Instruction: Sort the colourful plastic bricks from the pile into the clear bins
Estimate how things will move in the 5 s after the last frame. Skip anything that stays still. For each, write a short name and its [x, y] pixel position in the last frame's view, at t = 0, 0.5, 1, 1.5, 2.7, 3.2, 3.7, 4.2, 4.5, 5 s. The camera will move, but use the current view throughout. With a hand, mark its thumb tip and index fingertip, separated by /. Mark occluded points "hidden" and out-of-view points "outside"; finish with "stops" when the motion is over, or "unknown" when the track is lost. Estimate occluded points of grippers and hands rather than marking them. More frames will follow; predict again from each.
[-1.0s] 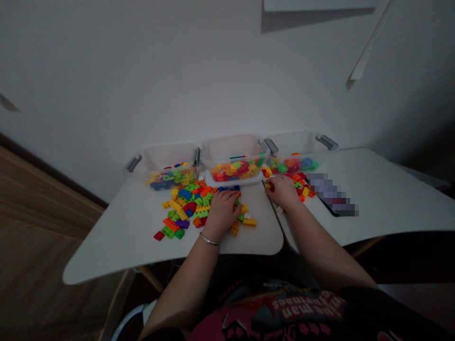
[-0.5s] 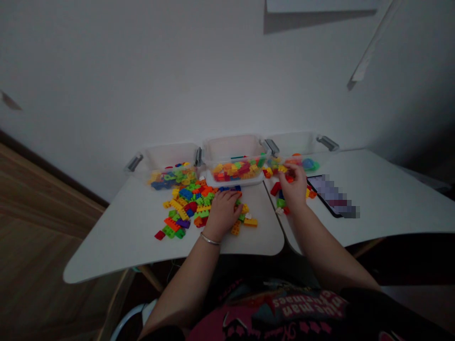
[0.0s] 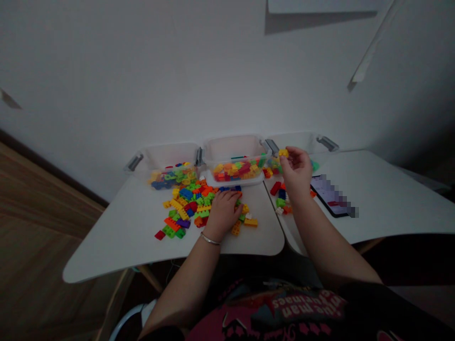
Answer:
small yellow brick: [283, 153] [280, 148] [246, 143] hidden hidden hidden hidden hidden hidden hidden
small red brick: hidden hidden hidden hidden hidden [267, 187] [258, 193] [258, 193] [268, 173] [255, 146]
small yellow brick: hidden hidden hidden hidden hidden [264, 181] [252, 194] stops
right hand: [280, 156]/[285, 150] [276, 151]/[282, 144] [246, 144]/[247, 137] [268, 147]/[265, 144] [266, 189]/[263, 179] [263, 190]/[266, 180] [256, 195]/[252, 188] [256, 196]/[252, 192] [264, 177]/[263, 170] [257, 149]/[250, 148]

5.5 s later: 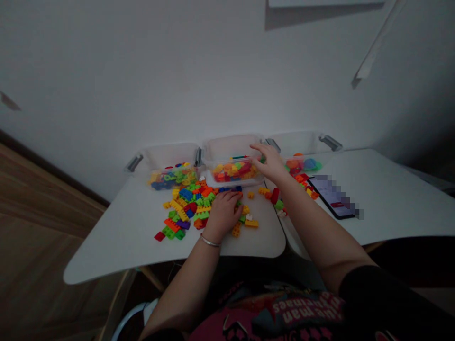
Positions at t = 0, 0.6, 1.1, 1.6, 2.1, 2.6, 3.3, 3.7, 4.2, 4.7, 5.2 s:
oblong yellow brick: [264, 192] [263, 191] [257, 190] [256, 188] [254, 188] [244, 175] [220, 153] hidden hidden hidden hidden
small orange brick: hidden hidden hidden hidden hidden [261, 186] [262, 186] [262, 187] [262, 186] [254, 189] [234, 173]
left hand: [242, 205]/[243, 195] [241, 205]/[243, 196] [245, 202]/[245, 191] [255, 194]/[253, 186] [255, 192]/[255, 184] [247, 181]/[243, 174] [222, 155]/[218, 149] [224, 155]/[223, 152] [253, 186]/[254, 177] [257, 193]/[256, 185] [237, 177]/[233, 167]
right hand: [252, 158]/[249, 147] [262, 194]/[262, 186] [261, 192]/[254, 185] [259, 192]/[252, 182] [258, 190]/[257, 188] [259, 187]/[257, 183] [259, 188]/[257, 183] [259, 188]/[256, 182] [259, 189]/[258, 178] [256, 193]/[251, 186] [251, 200]/[248, 193]

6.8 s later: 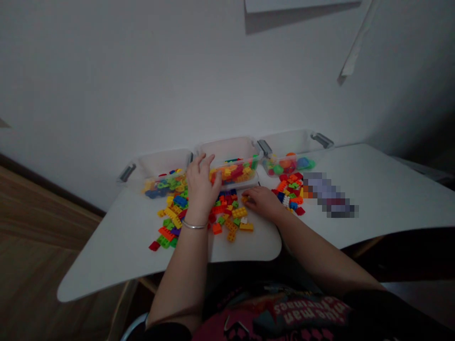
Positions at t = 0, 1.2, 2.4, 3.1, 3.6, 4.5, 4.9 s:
small yellow brick: [245, 199] [223, 171] hidden hidden hidden hidden hidden
flat orange brick: hidden hidden hidden hidden [240, 198] [244, 196] [261, 164]
left hand: [220, 172]/[215, 158] [222, 175]/[221, 167] [213, 160]/[216, 157] [234, 199]/[233, 197] [235, 200]/[239, 194] [235, 201]/[238, 198] [235, 201]/[237, 197]
right hand: [246, 202]/[243, 197] [247, 200]/[245, 196] [248, 199]/[245, 198] [247, 199]/[244, 198] [246, 203]/[239, 198] [247, 199]/[242, 198] [259, 166]/[258, 162]

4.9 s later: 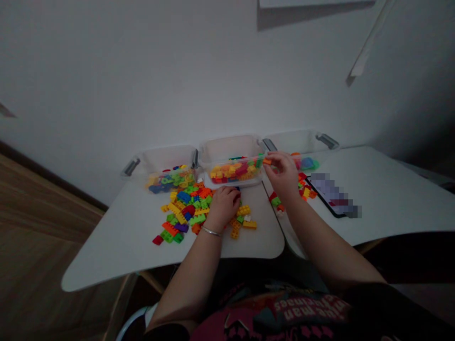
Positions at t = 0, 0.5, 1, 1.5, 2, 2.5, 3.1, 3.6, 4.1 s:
flat orange brick: [267, 162] [254, 146] hidden hidden hidden hidden hidden hidden hidden
small blue brick: [237, 189] [237, 189] [237, 189] [239, 189] [242, 191] [245, 192] [261, 160] [249, 147] hidden
right hand: [265, 164]/[264, 160] [252, 147]/[249, 145] [258, 149]/[252, 145] [245, 196]/[236, 188] [246, 194]/[245, 189] [246, 195]/[244, 191] [258, 165]/[257, 156] [248, 148]/[248, 145] [248, 150]/[246, 147]

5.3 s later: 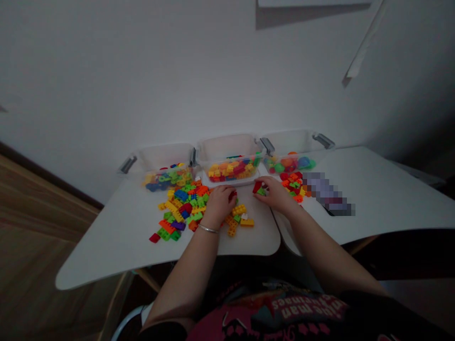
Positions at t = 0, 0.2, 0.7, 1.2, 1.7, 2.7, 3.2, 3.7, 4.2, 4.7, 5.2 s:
small lime green brick: [262, 191] [249, 195] [248, 197] [257, 181] [247, 143] hidden hidden hidden hidden hidden hidden
long red brick: [257, 188] [243, 191] [240, 196] [236, 193] [237, 195] [237, 195] [238, 193] [240, 186] [250, 143] [245, 155] [248, 153]
right hand: [256, 194]/[254, 182] [243, 198]/[241, 185] [242, 201]/[241, 188] [252, 183]/[255, 176] [246, 146]/[248, 143] [253, 171]/[248, 168] [243, 200]/[240, 192] [245, 192]/[244, 186] [256, 147]/[259, 144] [250, 149]/[250, 147] [253, 174]/[248, 172]

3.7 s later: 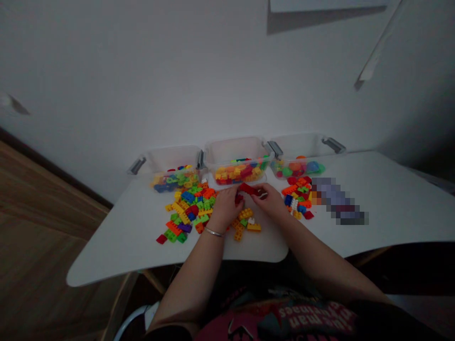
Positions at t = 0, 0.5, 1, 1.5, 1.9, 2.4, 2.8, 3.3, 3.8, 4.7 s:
long red brick: [248, 189] [259, 146] [253, 158] stops
small red brick: hidden hidden hidden hidden [240, 196] [249, 195] [247, 188] [251, 145] [248, 156] hidden
left hand: [241, 200]/[242, 188] [241, 201]/[243, 198] [241, 201]/[242, 198] [238, 200]/[241, 191] [235, 199]/[239, 187] [236, 199]/[239, 190] [236, 197]/[238, 193] [237, 197]/[239, 197] [237, 198]/[239, 195] [237, 198]/[239, 193]
right hand: [252, 195]/[251, 189] [265, 151]/[268, 147] [258, 152]/[258, 150] [261, 178]/[256, 176] [247, 200]/[236, 196] [250, 199]/[247, 196] [249, 192]/[244, 185] [250, 148]/[252, 142] [248, 153]/[247, 150] [244, 198]/[242, 190]

